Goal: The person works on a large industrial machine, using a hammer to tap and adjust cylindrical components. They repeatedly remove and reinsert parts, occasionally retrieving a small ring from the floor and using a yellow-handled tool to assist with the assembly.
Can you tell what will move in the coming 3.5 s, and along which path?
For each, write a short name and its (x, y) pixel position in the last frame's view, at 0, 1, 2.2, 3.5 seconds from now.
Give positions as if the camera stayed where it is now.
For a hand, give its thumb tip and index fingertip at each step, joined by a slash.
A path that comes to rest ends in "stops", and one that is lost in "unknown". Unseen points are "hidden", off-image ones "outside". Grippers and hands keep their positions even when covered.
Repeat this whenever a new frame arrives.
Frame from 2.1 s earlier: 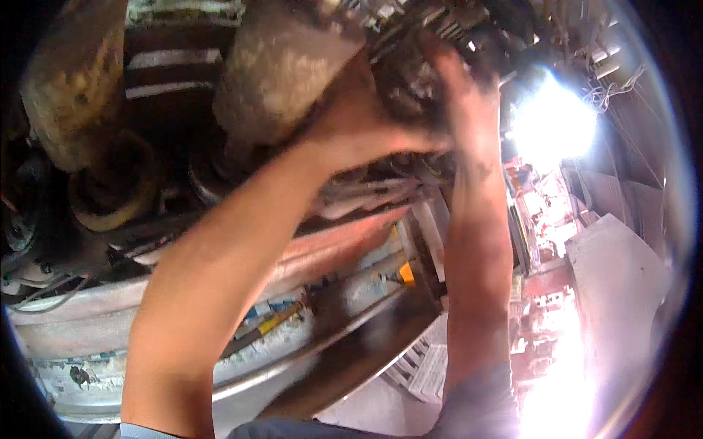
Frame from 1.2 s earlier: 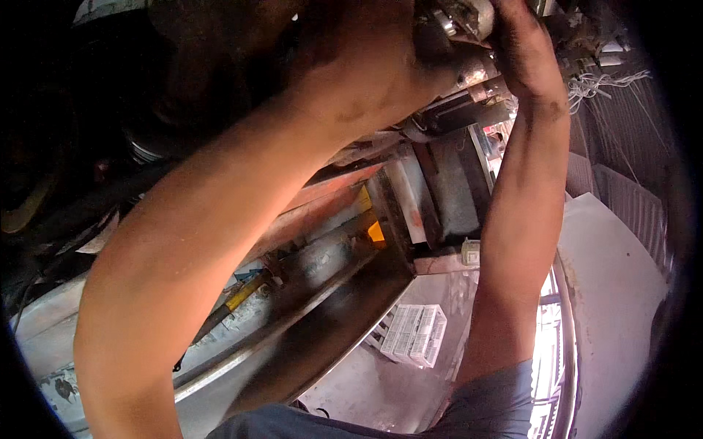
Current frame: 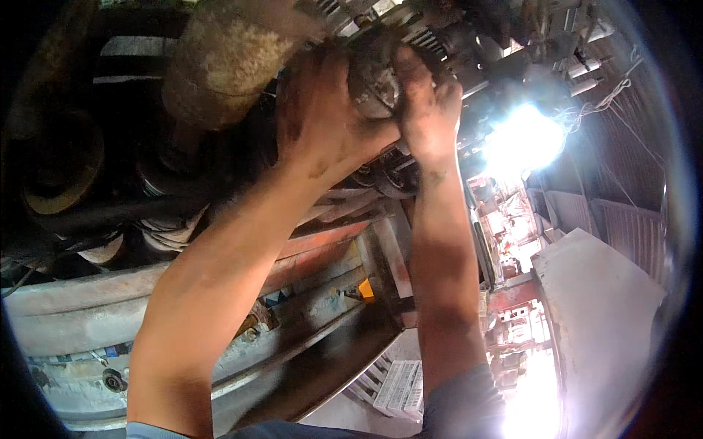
worn metal cylinder housing: (373, 82) (365, 93) (360, 81) (347, 90)
left hand: (396, 119)/(360, 52) (391, 117)/(357, 48) (316, 47)/(310, 46) outside/(355, 2)
right hand: (389, 55)/(393, 47) (373, 50)/(386, 44) (408, 45)/(399, 46) (389, 58)/(388, 44)

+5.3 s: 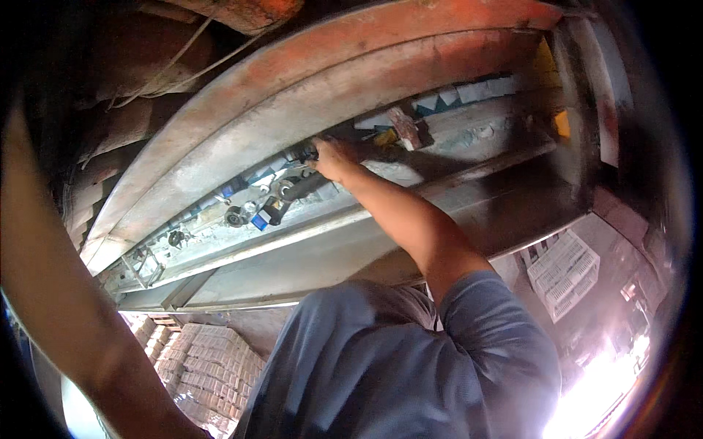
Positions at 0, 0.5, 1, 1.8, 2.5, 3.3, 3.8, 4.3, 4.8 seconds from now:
dark round metal flange plate: (311, 157) (313, 156) (359, 202) (293, 148) hidden hidden hidden hidden hidden
right hand: (313, 161)/(316, 146) (306, 152)/(317, 148) (344, 168)/(338, 178) (270, 201)/outside unknown

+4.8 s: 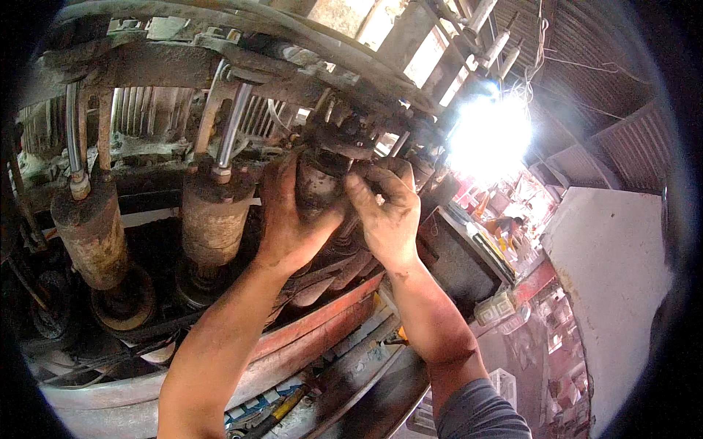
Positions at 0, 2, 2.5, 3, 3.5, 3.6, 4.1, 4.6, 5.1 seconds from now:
dark round metal flange plate: (341, 143) (341, 136) (340, 143) (329, 144) (332, 145) (332, 145) (328, 139) (317, 133) (316, 143)
left hand: (339, 203)/(310, 155) (311, 140)/(312, 129) (301, 149)/(303, 132) (303, 149)/(301, 136) (294, 154)/(300, 140) (297, 153)/(302, 140) (297, 147)/(298, 134) (281, 144)/(281, 129) (279, 149)/(277, 132)
right hand: (351, 176)/(359, 168) (352, 157)/(343, 154) (366, 170)/(356, 165) (350, 158)/(344, 149) (347, 154)/(338, 145) (346, 154)/(339, 141) (351, 142)/(343, 133) (341, 146)/(333, 138) (354, 152)/(349, 129)

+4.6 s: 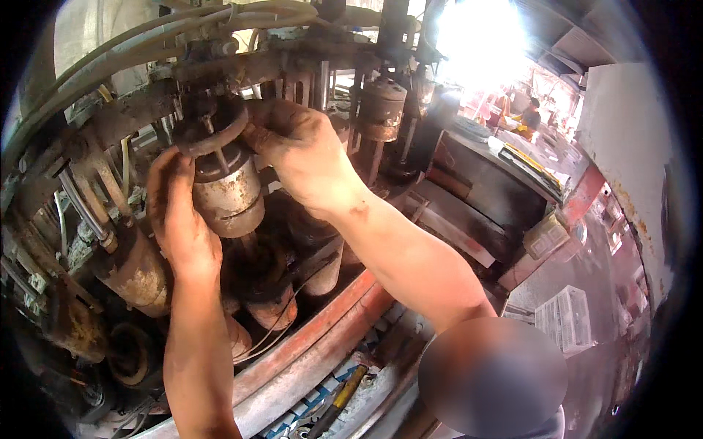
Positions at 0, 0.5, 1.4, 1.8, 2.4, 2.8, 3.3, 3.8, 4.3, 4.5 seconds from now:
worn metal cylinder housing: (228, 198) (228, 198) (228, 198) (228, 198) (230, 196) (225, 199) (240, 185) stops
dark round metal flange plate: (212, 127) (215, 137) (193, 150) (184, 146) (201, 137) (192, 149) (191, 127) (192, 128) (208, 119) (205, 124)
left hand: (178, 163)/(178, 145) (178, 170)/(175, 151) (170, 138)/(184, 106) (160, 155)/(158, 128) (281, 197)/(227, 179) (277, 199)/(220, 179) (283, 200)/(230, 171) (286, 200)/(233, 171) (283, 199)/(230, 170) (282, 199)/(224, 172)
right hand: (243, 127)/(235, 121) (260, 125)/(250, 100) (217, 109)/(210, 96) (201, 151)/(208, 117) (238, 151)/(178, 154) (211, 151)/(189, 121) (200, 139)/(184, 123) (195, 128)/(206, 101) (238, 137)/(208, 111) (223, 128)/(207, 97)

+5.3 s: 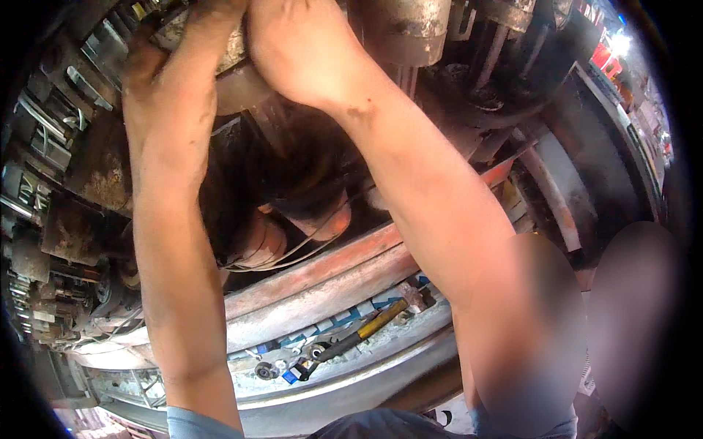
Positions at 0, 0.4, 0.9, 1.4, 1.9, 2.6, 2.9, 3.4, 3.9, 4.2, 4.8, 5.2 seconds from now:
worn metal cylinder housing: (231, 60) (232, 66) (209, 43) (185, 46) (165, 65) (176, 73) (191, 65) (179, 65) (195, 57) (199, 49) (224, 24) (224, 24)
left hand: outside outside outside outside/(144, 11) (102, 35)/(122, 41) (93, 43)/(108, 63) outside/(96, 31) outside/(101, 29) outside/(103, 18) outside unknown
right hand: (234, 14)/outside (246, 5)/outside (210, 127)/(268, 42) (196, 119)/(256, 46) (188, 129)/(232, 63) (194, 141)/(220, 63) (201, 138)/(219, 74) (195, 145)/(218, 80) (207, 143)/(239, 59) (210, 135)/(241, 59) (401, 354)/(391, 323) (429, 403)/(439, 379)

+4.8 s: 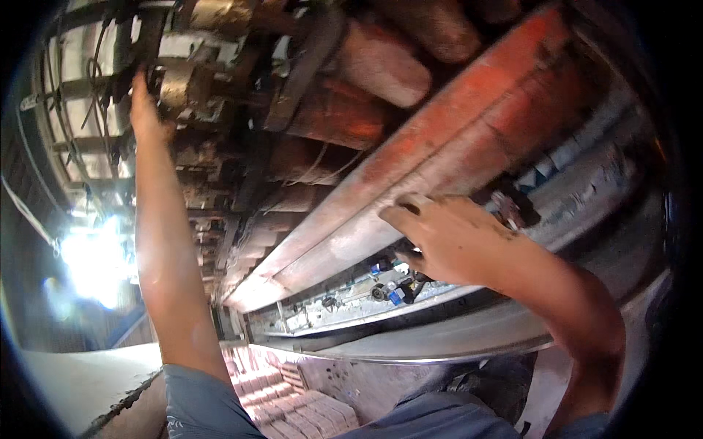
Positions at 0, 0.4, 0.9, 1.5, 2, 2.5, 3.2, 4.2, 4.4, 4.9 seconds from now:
worn metal cylinder housing: (181, 86) (181, 86) (181, 86) (181, 86) (181, 86) (187, 87) (189, 87) (210, 68) (214, 65) (221, 50)
left hand: (137, 72)/(151, 72) (187, 115)/(177, 113) (387, 308)/(383, 287) (337, 311)/(340, 286) (166, 113)/(177, 100) (161, 81)/(167, 80) (177, 98)/(192, 98) (206, 82)/(209, 61) (227, 81)/(220, 65) (235, 52)/(210, 67)
right hand: (409, 254)/(397, 216) (481, 347)/(502, 318) unknown

